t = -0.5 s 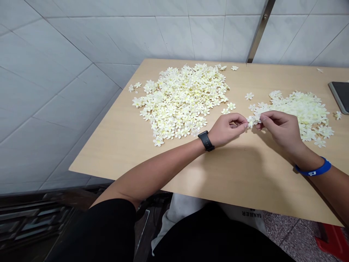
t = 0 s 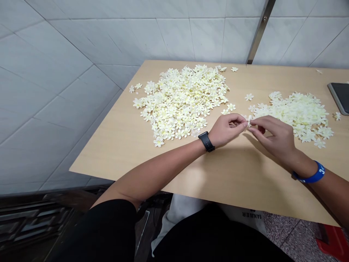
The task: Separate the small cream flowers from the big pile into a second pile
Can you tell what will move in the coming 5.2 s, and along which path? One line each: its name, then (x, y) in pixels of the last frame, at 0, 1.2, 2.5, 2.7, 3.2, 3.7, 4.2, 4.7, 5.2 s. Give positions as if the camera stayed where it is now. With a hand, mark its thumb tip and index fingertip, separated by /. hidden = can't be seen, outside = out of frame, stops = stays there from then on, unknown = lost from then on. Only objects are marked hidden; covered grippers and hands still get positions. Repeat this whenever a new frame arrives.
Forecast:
right hand: (252, 126)/(250, 127) (249, 127)/(247, 129) (248, 128)/(248, 128) (249, 127)/(248, 129) (249, 128)/(248, 129) (250, 127)/(247, 129) (253, 126)/(248, 129) (258, 121)/(256, 126) (255, 125)/(253, 126)

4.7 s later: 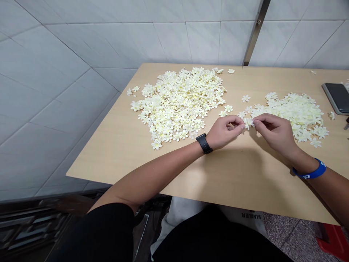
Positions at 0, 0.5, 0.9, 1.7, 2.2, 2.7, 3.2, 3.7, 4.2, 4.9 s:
small stack of cream flowers: (246, 124) (245, 124) (246, 126) (246, 128) (248, 125) (238, 124) (246, 128) (246, 128) hidden hidden
left hand: (247, 126)/(242, 130) (244, 124)/(241, 128) (247, 127)/(243, 130) (247, 128)/(243, 131) (246, 128)/(242, 131) (235, 125)/(233, 129) (247, 126)/(243, 133) (243, 127)/(242, 133) (230, 117)/(234, 118) (233, 125)/(235, 126)
right hand: (255, 122)/(253, 126) (252, 126)/(250, 127) (247, 129)/(244, 131) (250, 129)/(245, 132) (253, 123)/(252, 128) (259, 118)/(259, 123) (249, 128)/(246, 132) (254, 123)/(252, 129) (263, 116)/(256, 110) (238, 131)/(235, 132)

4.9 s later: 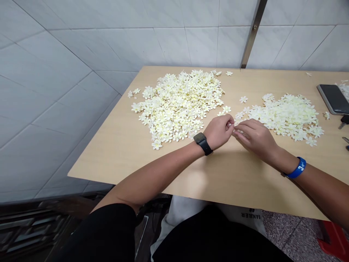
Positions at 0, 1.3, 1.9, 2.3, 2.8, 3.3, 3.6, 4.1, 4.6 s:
left hand: (231, 125)/(233, 127) (246, 120)/(240, 124) (247, 125)/(241, 124) (245, 126)/(240, 123) (245, 125)/(239, 123) (240, 125)/(237, 123) (237, 123)/(234, 121) (243, 124)/(237, 121) (248, 125)/(238, 123)
right hand: (236, 131)/(233, 132) (243, 126)/(240, 126) (242, 126)/(240, 128) (242, 126)/(240, 128) (245, 125)/(240, 128) (249, 120)/(248, 128) (253, 117)/(252, 123) (244, 128)/(243, 129) (244, 127)/(243, 131)

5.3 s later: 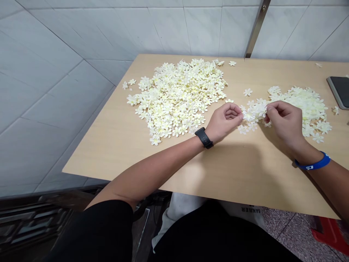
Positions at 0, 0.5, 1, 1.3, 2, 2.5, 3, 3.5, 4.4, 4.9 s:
cream flower with yellow center: hidden hidden hidden hidden hidden hidden hidden hidden (245, 116) (259, 119)
left hand: (245, 117)/(239, 114) (247, 118)/(240, 115) (254, 119)/(243, 117) (251, 120)/(243, 116) (245, 121)/(243, 118) (228, 111)/(232, 107) (214, 106)/(217, 107) (222, 105)/(223, 100) (241, 121)/(245, 114) (246, 132)/(245, 128)
right hand: (266, 109)/(264, 116) (248, 122)/(247, 122) (247, 122)/(245, 125) (251, 120)/(248, 124) (251, 119)/(249, 121) (256, 116)/(249, 114) (256, 117)/(249, 116) (259, 116)/(255, 119) (252, 119)/(246, 112) (266, 108)/(265, 102)

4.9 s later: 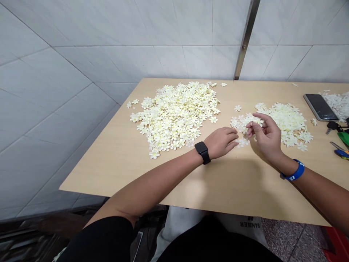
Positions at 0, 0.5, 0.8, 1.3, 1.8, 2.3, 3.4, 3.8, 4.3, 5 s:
cream flower with yellow center: (248, 132) (256, 120) (256, 121) (254, 122) (250, 126) (241, 136) (241, 133) (242, 142) (241, 138) (240, 142)
left hand: (238, 143)/(238, 140) (234, 138)/(240, 136) (222, 120)/(227, 121) (209, 111)/(214, 114) (213, 112)/(218, 115) (231, 128)/(235, 129) (239, 138)/(242, 131) (241, 140)/(246, 138) (244, 147)/(248, 130) (237, 139)/(249, 136)
right hand: (252, 122)/(252, 117) (247, 123)/(251, 116) (250, 121)/(251, 120) (255, 119)/(253, 122) (243, 126)/(245, 125) (239, 137)/(242, 146) (245, 136)/(239, 146) (240, 143)/(235, 146) (241, 132)/(240, 143) (238, 142)/(233, 141)

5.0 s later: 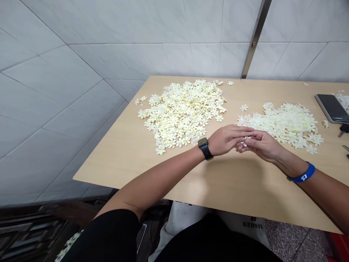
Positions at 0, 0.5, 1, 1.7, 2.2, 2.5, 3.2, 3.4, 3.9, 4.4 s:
cream flower with yellow center: (246, 141) (245, 135) (246, 134) (245, 135) (244, 135) (245, 135) (242, 136) (242, 135) (242, 136) (240, 137)
left hand: (243, 138)/(256, 136) (244, 136)/(251, 131) (241, 133)/(247, 130) (242, 134)/(242, 135) (242, 137)/(242, 137) (244, 141)/(240, 138) (246, 139)/(241, 143) (245, 138)/(241, 144) (245, 139)/(244, 139) (243, 142)/(237, 148)
right hand: (245, 141)/(239, 141) (246, 133)/(242, 135) (246, 134)/(239, 129) (244, 139)/(239, 132) (241, 137)/(238, 133) (242, 139)/(239, 135) (243, 137)/(245, 138) (243, 137)/(245, 138) (245, 138)/(243, 139) (245, 138)/(243, 142)

